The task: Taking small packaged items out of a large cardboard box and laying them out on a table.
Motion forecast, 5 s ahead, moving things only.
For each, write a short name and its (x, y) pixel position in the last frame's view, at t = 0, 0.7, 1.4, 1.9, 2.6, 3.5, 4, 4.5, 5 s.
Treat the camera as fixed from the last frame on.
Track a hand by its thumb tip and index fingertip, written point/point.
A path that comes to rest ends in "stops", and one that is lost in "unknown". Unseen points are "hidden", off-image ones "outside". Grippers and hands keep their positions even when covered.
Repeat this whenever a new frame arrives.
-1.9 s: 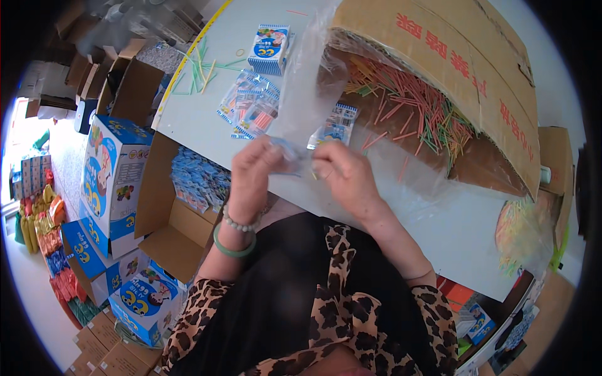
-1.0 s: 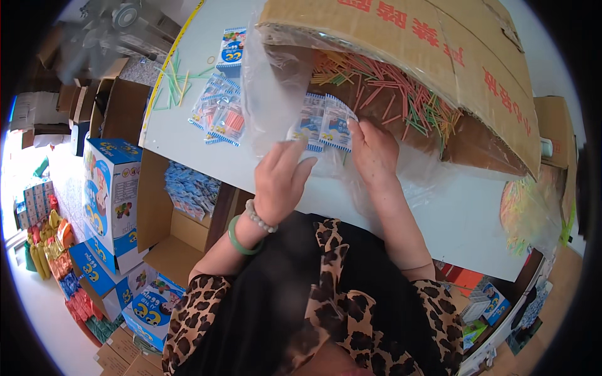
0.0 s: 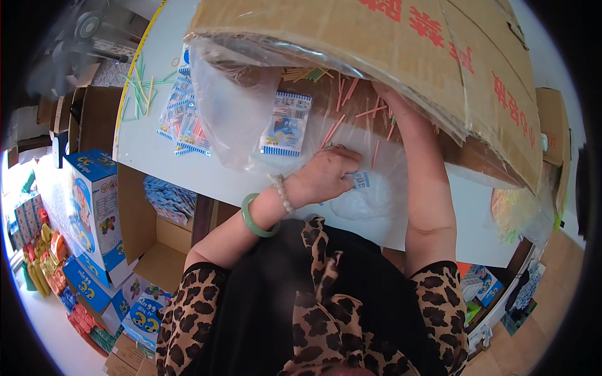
blue and clear candy packet: (356, 180) (355, 180) (376, 132) (373, 122) (389, 145) (344, 130) (333, 133) (325, 157) (319, 140)
left hand: (349, 180)/(348, 173) (350, 180)/(347, 174) (380, 114)/(386, 95) (361, 111)/(370, 98) (372, 139)/(384, 129) (339, 114)/(342, 108) (330, 119)/(331, 112) (324, 145)/(326, 141) (320, 136)/(311, 138)
right hand: (377, 71)/(387, 54) (358, 50)/(367, 36) (352, 99)/(353, 85) (353, 102)/(358, 89) (358, 108)/(361, 97) (366, 108)/(363, 101) (374, 107)/(368, 101) (367, 108)/(367, 104) (377, 112)/(373, 109)

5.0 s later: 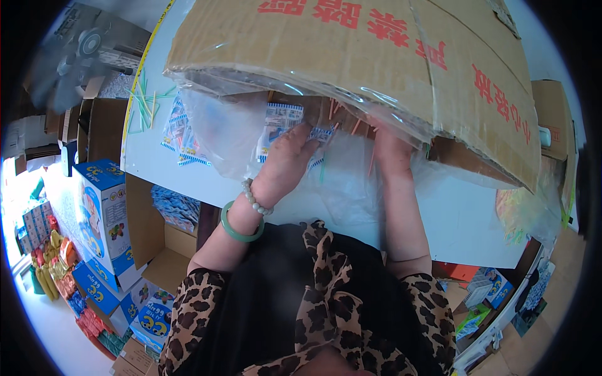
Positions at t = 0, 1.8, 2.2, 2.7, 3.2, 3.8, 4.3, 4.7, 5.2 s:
blue and clear candy packet: (317, 147) (333, 168) (338, 172) (332, 162) (286, 197) (192, 143) stops
blue and clear candy packet: (278, 128) (278, 128) (278, 128) (278, 128) (278, 128) (288, 129) (306, 156) (371, 202) (365, 204)
left hand: (318, 142)/(310, 145) (339, 162)/(339, 158) (343, 160)/(347, 153) (325, 153)/(337, 141) (292, 184)/(296, 180) (183, 127)/(170, 116) (300, 152)/(294, 132) (363, 195)/(361, 190) (360, 204)/(355, 199)
right hand: (376, 117)/(372, 114) (384, 127)/(375, 114) (346, 131)/(345, 133) (347, 159)/(346, 139) (302, 178)/(305, 171) (296, 127)/(311, 114) (324, 144)/(325, 147) (388, 124)/(404, 101) (397, 98)/(410, 84)

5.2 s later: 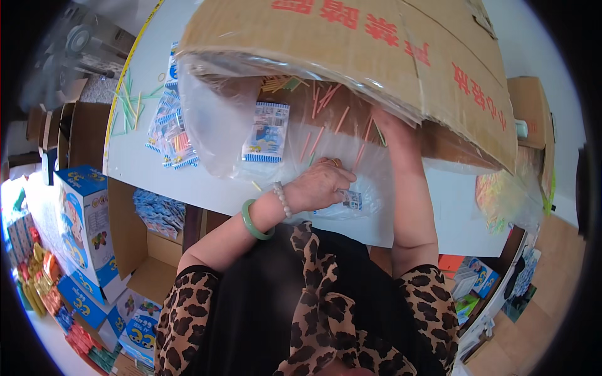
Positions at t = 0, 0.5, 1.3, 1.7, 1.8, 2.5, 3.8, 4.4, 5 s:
blue and clear candy packet: (350, 198) (350, 123) (319, 124) (320, 126) (317, 115) (330, 130) (304, 156) (181, 146) (179, 140)
left hand: (344, 200)/(339, 195) (345, 129)/(351, 114) (318, 114)/(323, 95) (317, 110)/(323, 107) (312, 107)/(317, 108) (324, 129)/(322, 129) (295, 163)/(303, 148) (173, 143)/(178, 144) (329, 188)/(337, 173)
right hand: (377, 97)/(388, 84) (349, 107)/(349, 96) (346, 118)/(347, 106) (345, 116)/(342, 109) (354, 115)/(351, 107) (347, 110)/(344, 106) (316, 160)/(315, 155) (307, 153)/(306, 135) (378, 122)/(389, 128)

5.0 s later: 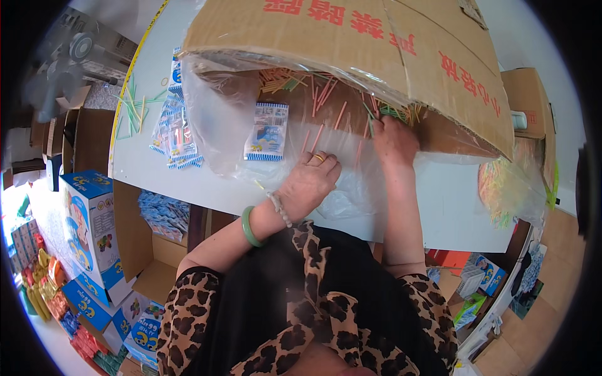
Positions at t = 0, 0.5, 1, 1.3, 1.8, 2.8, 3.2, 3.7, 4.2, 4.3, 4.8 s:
blue and clear candy packet: (267, 132) (267, 132) (267, 132) (267, 132) (267, 132) (267, 132) (267, 132) (273, 117) (263, 131) stops
left hand: (329, 186)/(337, 171) (327, 192)/(342, 177) (327, 194)/(342, 179) (326, 194)/(341, 180) (327, 191)/(342, 178) (350, 109)/(352, 100) (349, 110)/(347, 103) (280, 126)/(262, 111) (262, 133)/(246, 132) (259, 131)/(244, 130) (253, 132)/(252, 133)
right hand: (375, 119)/(387, 125) (345, 109)/(334, 92) (347, 119)/(332, 101) (353, 99)/(354, 82) (343, 72)/(349, 55) (332, 112)/(335, 97) (333, 109)/(333, 99) (343, 101)/(343, 97) (344, 97)/(343, 89) (346, 97)/(345, 89) (342, 100)/(345, 92)

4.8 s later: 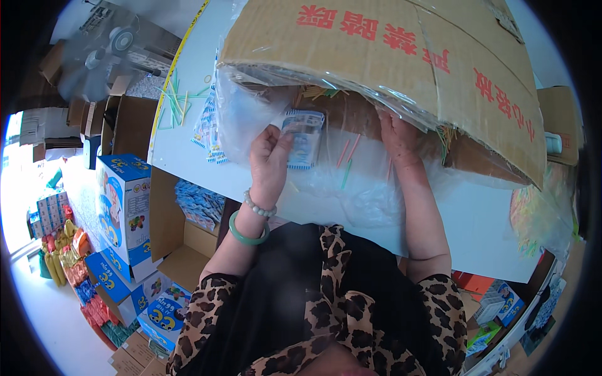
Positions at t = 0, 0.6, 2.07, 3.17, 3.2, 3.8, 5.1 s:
blue and clear candy packet: (301, 139) (337, 145) (334, 147) (351, 162) (351, 162) (350, 153) (313, 173)
left hand: (291, 135)/(291, 136) (336, 138)/(331, 144) (333, 145)/(323, 147) (355, 155)/(349, 156) (355, 155)/(349, 156) (352, 147)/(356, 138) (324, 162)/(330, 148)
right hand: (381, 109)/(384, 101) (349, 138)/(352, 133) (389, 120)/(388, 116) (398, 124)/(389, 122) (398, 124)/(388, 122) (375, 125)/(368, 124) (351, 164)/(350, 162)

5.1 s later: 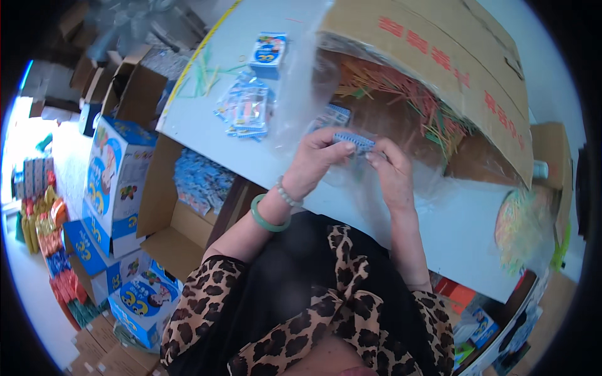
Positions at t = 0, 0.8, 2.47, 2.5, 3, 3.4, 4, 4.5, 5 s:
blue and clear candy packet: (354, 147) (261, 100) stops
blue and clear candy packet: (329, 119) (329, 119) (329, 119) (329, 119) (329, 119) (336, 116) (325, 130) (339, 124) (352, 134)
bunch of colored candy straws: hidden hidden hidden hidden hidden hidden (393, 123) (375, 127) (375, 136)
left hand: (350, 149)/(355, 139) (278, 141)/(269, 137) (340, 190)/(345, 185) (341, 191)/(347, 184) (399, 125)/(401, 119) (340, 125)/(330, 113) (307, 126)/(300, 125) (323, 118)/(323, 122) (345, 134)/(346, 132)
right hand: (369, 157)/(369, 155) (372, 161)/(363, 153) (411, 109)/(414, 102) (409, 116)/(410, 110) (382, 126)/(389, 113) (389, 120)/(390, 114) (394, 119)/(395, 116) (373, 123)/(373, 119) (359, 135)/(365, 133)

